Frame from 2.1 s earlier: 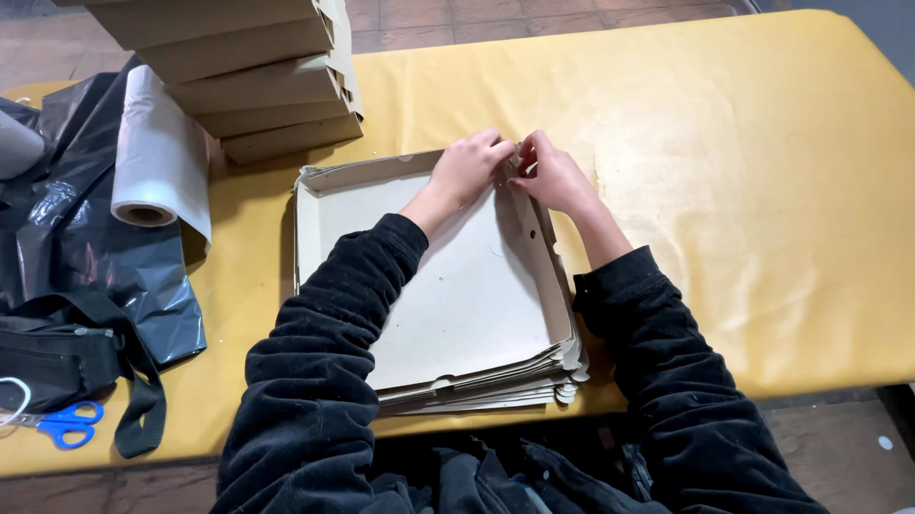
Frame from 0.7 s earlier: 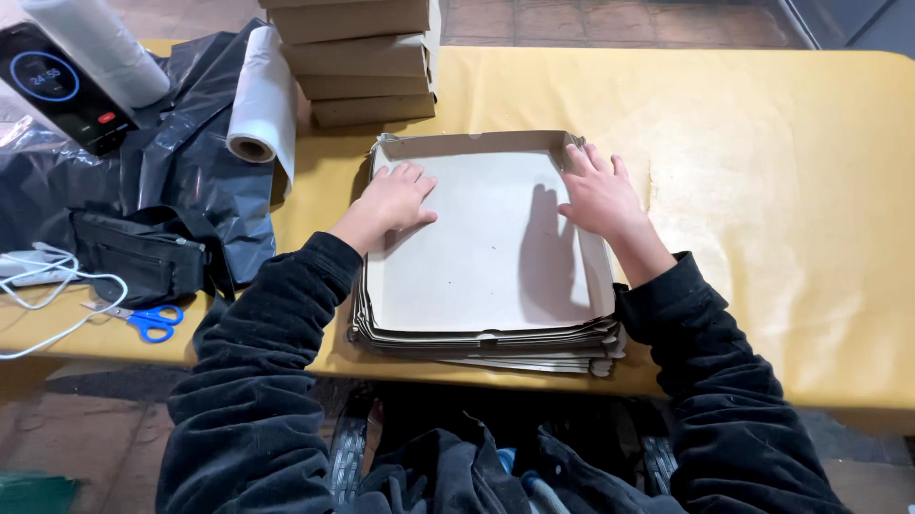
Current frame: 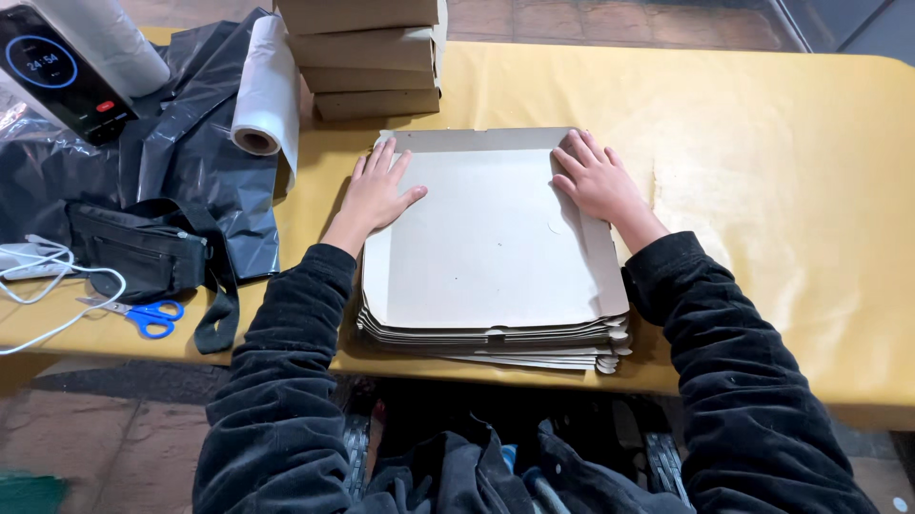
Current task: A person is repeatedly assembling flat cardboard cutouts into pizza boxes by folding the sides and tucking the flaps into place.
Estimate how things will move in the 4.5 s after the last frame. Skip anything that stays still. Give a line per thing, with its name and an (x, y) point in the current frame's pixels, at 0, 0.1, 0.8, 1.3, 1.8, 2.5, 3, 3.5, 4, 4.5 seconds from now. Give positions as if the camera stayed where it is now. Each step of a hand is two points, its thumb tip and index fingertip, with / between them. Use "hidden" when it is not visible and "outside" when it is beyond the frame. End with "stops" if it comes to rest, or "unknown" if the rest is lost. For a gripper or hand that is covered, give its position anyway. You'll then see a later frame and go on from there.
brown cardboard pizza box tray: (489, 228) (491, 228) (490, 229) (490, 233) (490, 248) stops
left hand: (426, 187)/(407, 155) (427, 188)/(407, 154) (425, 183)/(405, 154) (429, 255)/(408, 215) (438, 304)/(408, 260) (425, 326)/(411, 285) (368, 355)/(428, 291) (349, 375)/(464, 275) (526, 393)/(502, 324) (542, 376)/(520, 298)
right hand: (550, 176)/(553, 151) (550, 174)/(555, 149) (550, 177)/(558, 150) (562, 240)/(565, 208) (554, 313)/(556, 270) (568, 325)/(567, 292) (653, 360)/(611, 301) (785, 356)/(659, 277) (527, 396)/(522, 333) (530, 382)/(530, 309)

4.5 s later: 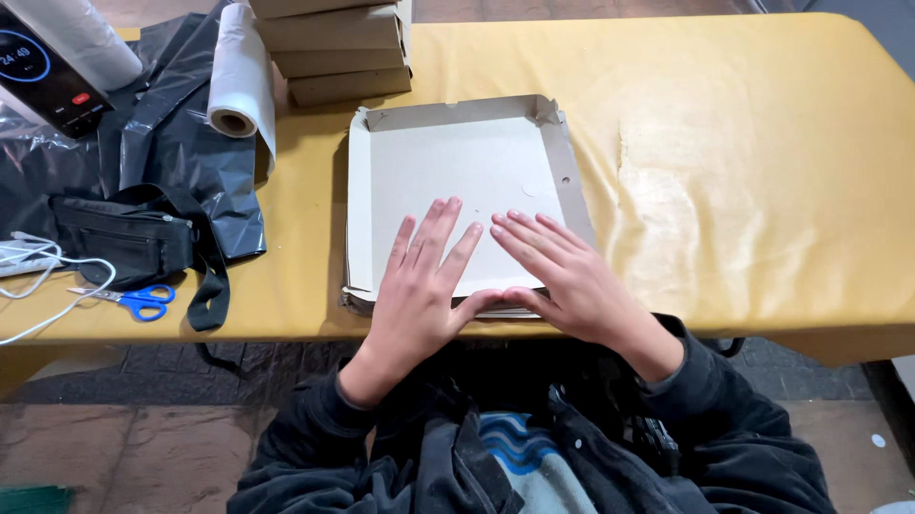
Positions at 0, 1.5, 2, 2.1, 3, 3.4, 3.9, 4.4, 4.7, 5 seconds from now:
brown cardboard pizza box tray: (465, 194) (462, 189) (462, 183) (461, 181) (461, 183) (463, 184) (444, 204) (452, 196) (450, 177) (450, 168)
left hand: (507, 294)/(481, 224) (456, 288)/(450, 281) (454, 268)/(450, 275) (456, 263)/(446, 268) (458, 263)/(446, 268) (403, 284)/(399, 272) (389, 311)/(388, 309) (469, 326)/(470, 326) (482, 299)/(493, 294) (489, 289)/(491, 274)
right hand: (495, 298)/(490, 230) (607, 255)/(597, 243) (590, 261)/(587, 252) (588, 257)/(587, 249) (568, 250)/(574, 240) (578, 249)/(581, 246) (585, 260)/(584, 239) (578, 219)/(589, 184) (545, 256)/(544, 225) (507, 303)/(493, 295)

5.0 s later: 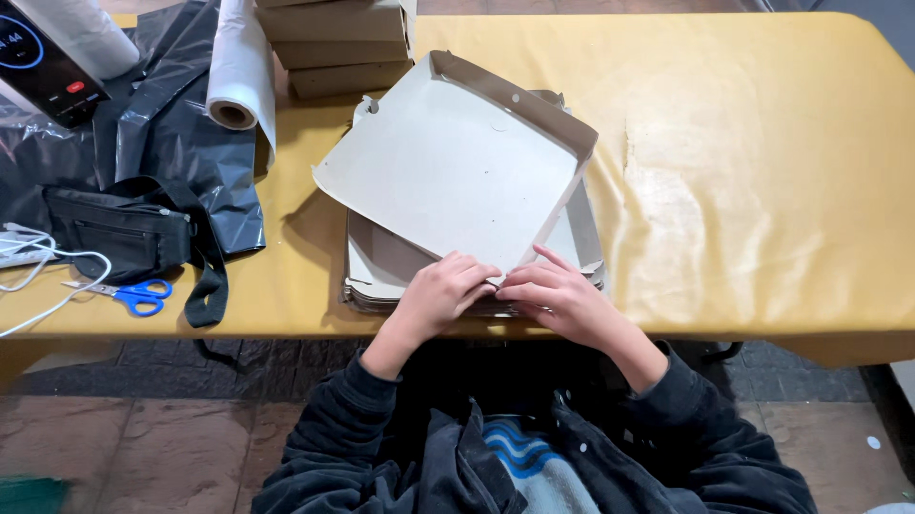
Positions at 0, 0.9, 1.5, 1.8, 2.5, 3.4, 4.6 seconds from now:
brown cardboard pizza box tray: (457, 166) (456, 159) (457, 163) (465, 174) (505, 188) (482, 189) (480, 176)
left hand: (495, 289)/(497, 274) (491, 294)/(497, 271) (472, 281)/(479, 260) (412, 261)/(416, 251) (411, 286)/(410, 287) (495, 311)/(497, 301) (482, 293)/(483, 282)
right hand: (513, 304)/(499, 296) (498, 285)/(491, 281) (499, 290)/(498, 273) (522, 291)/(523, 280) (619, 262)/(615, 252) (576, 247)/(569, 221) (501, 305)/(496, 299)

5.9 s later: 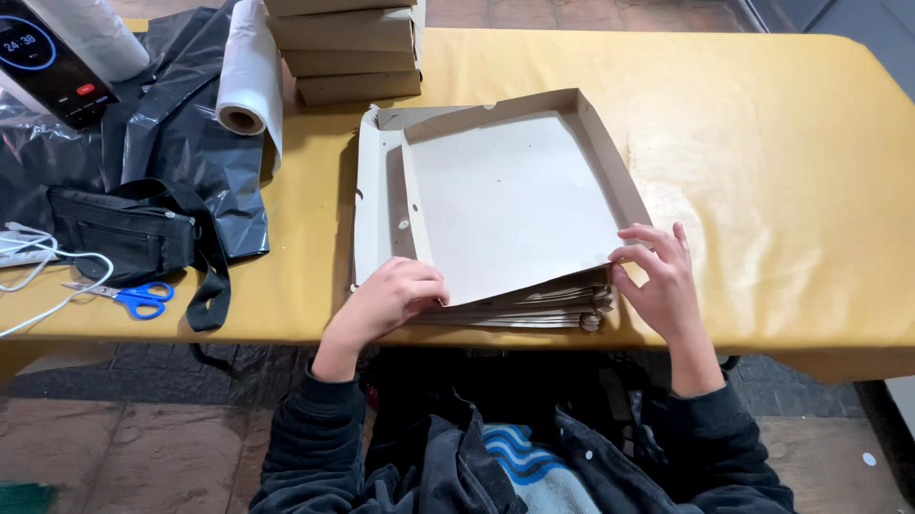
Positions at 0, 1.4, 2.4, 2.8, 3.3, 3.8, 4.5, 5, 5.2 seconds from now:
brown cardboard pizza box tray: (515, 197) (517, 190) (519, 186) (520, 185) (518, 184) (542, 188) (694, 190) (765, 188) (775, 180)
left hand: (440, 303)/(442, 302) (481, 308)/(481, 302) (468, 301)/(500, 288) (469, 302)/(501, 272) (496, 314)/(493, 292) (522, 313)/(518, 304) (656, 294)/(642, 286) (678, 280)/(710, 243) (682, 291)/(716, 239)
right hand: (616, 267)/(613, 259) (489, 330)/(489, 328) (482, 309)/(483, 302) (474, 299)/(482, 295) (500, 303)/(502, 286) (600, 268)/(595, 266) (735, 275)/(735, 271) (782, 275)/(783, 265) (780, 266)/(781, 254)

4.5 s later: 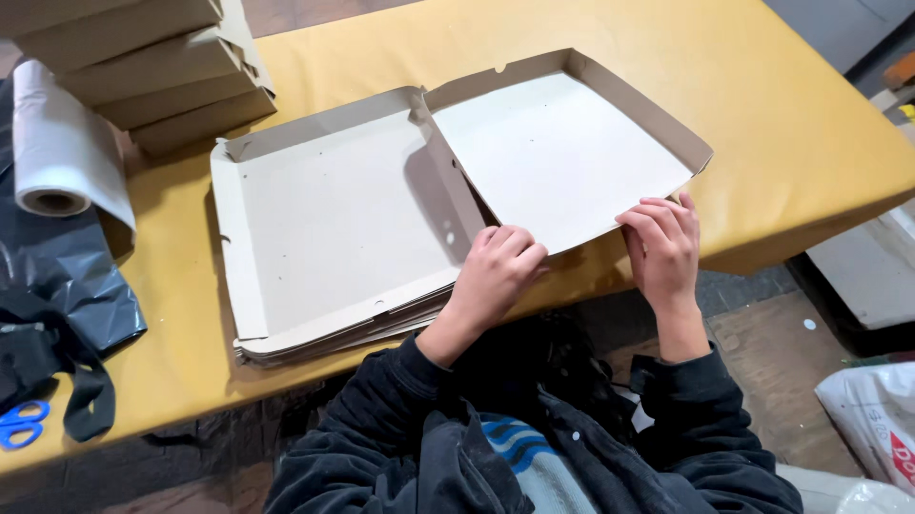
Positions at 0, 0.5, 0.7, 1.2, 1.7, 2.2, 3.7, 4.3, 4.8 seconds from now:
brown cardboard pizza box tray: (560, 148) (631, 125) (640, 114) (643, 121) stops
left hand: (550, 263)/(535, 259) (576, 237)/(591, 195) (584, 246)/(596, 189) (560, 282)/(564, 244) (452, 284)/(451, 269) (450, 288)/(453, 277) (448, 256)/(446, 258) (447, 254)/(447, 252) (437, 269)/(448, 256)
right hand: (621, 220)/(619, 217) (670, 203)/(667, 194) (669, 193)/(666, 183) (612, 205)/(609, 190) (500, 253)/(496, 235) (494, 256)/(491, 247) (503, 255)/(500, 245) (483, 250)/(482, 240) (476, 254)/(475, 249)

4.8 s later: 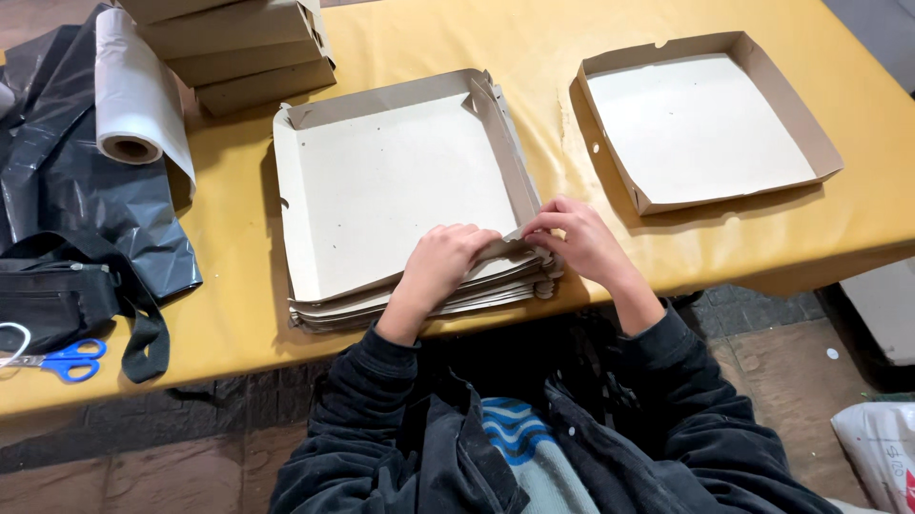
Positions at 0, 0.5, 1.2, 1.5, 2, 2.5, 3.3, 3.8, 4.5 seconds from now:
brown cardboard pizza box tray: (402, 183) (401, 184) (400, 185) (402, 188) (385, 193) (383, 201) (383, 184) (382, 180) (401, 190)
left hand: (487, 250)/(499, 238) (487, 254)/(502, 240) (364, 296)/(367, 286) (330, 302)/(329, 305) (359, 327)/(356, 325) (410, 338)/(413, 339) (430, 310)/(428, 307) (424, 311)/(427, 303) (333, 288)/(342, 282)
right hand: (527, 239)/(527, 234) (527, 241)/(526, 224) (531, 235)/(526, 220) (509, 263)/(510, 253) (525, 230)/(521, 223) (502, 243)/(497, 211) (439, 324)/(430, 312) (431, 318)/(426, 308) (482, 301)/(479, 294)

